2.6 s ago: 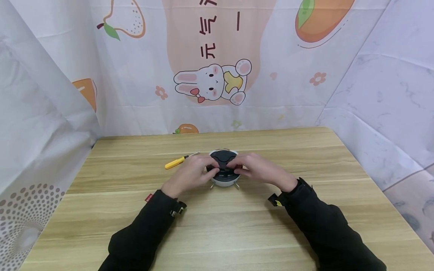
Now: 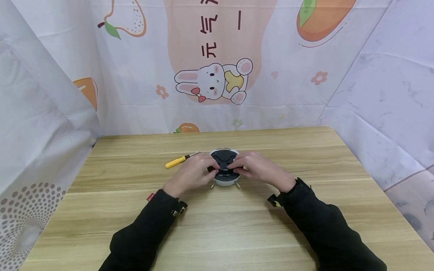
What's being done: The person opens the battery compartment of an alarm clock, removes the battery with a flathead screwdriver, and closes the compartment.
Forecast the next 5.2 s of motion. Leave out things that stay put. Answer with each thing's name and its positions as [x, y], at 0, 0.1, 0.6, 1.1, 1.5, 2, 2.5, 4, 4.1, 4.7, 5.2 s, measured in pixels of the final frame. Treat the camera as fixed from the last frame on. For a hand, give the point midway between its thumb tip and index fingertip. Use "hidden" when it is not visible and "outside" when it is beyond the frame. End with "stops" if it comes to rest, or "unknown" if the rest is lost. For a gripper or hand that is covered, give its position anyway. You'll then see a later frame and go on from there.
left hand: [221, 172] [221, 173] [221, 174] [222, 174] [223, 175] [222, 175] [221, 176] [223, 181] stops
right hand: [236, 172] [236, 172] [235, 174] [235, 175] [235, 175] [235, 176] [234, 177] [237, 183] stops

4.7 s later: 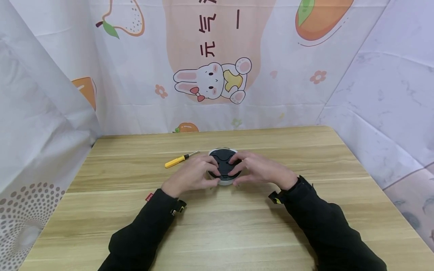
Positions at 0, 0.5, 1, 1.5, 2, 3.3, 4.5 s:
left hand: [222, 180] [221, 180] [222, 180] [222, 180] [221, 181] [218, 172] [217, 172]

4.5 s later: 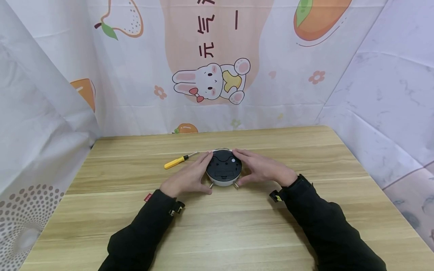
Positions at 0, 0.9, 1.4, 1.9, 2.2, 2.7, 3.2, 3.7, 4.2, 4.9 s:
left hand: [216, 172] [216, 171] [217, 170] [218, 168] [218, 167] [220, 165] [221, 166] stops

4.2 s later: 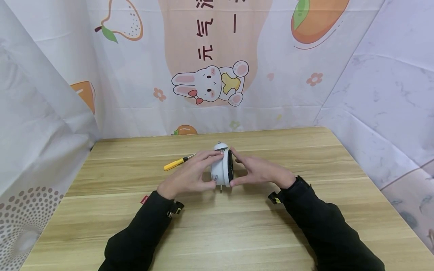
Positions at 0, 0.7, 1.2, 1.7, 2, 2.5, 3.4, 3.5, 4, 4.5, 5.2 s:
white twin-bell alarm clock: [222, 166] [221, 167] [222, 167] [224, 167] [225, 168] [228, 168] [233, 168] [232, 168] [228, 170] stops

